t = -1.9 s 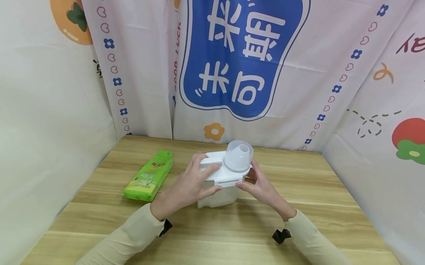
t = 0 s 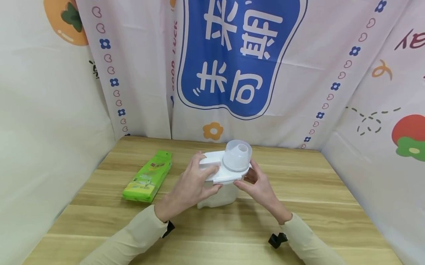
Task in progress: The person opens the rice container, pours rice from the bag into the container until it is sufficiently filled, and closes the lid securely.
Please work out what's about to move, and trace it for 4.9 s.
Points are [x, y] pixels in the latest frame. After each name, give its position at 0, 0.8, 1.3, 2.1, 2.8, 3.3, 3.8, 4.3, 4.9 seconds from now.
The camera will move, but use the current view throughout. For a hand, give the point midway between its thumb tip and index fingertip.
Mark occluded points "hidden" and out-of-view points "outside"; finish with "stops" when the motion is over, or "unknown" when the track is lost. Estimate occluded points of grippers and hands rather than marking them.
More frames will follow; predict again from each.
left hand: [214, 177] [215, 177] [214, 178] [212, 180] [208, 173] [205, 166] [201, 159] [214, 174] [219, 172]
right hand: [234, 169] [234, 168] [237, 168] [243, 158] [243, 160] [242, 164] [239, 168] stops

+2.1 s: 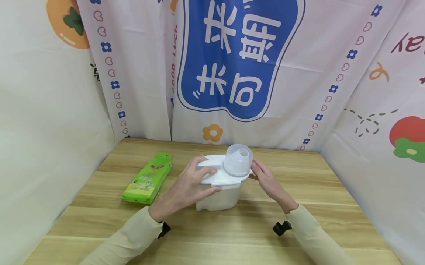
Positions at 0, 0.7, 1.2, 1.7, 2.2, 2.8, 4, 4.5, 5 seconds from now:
translucent rice container with white lid and clear cup: [222, 180] [222, 179] [222, 177] [221, 174] [221, 174] [221, 174] [222, 173] stops
left hand: [212, 181] [208, 175] [205, 167] [201, 161] [214, 175] [219, 173] [220, 172] [219, 171] [222, 170]
right hand: [242, 159] [243, 162] [241, 165] [238, 169] [237, 170] [236, 171] [236, 173] [235, 173] [237, 169]

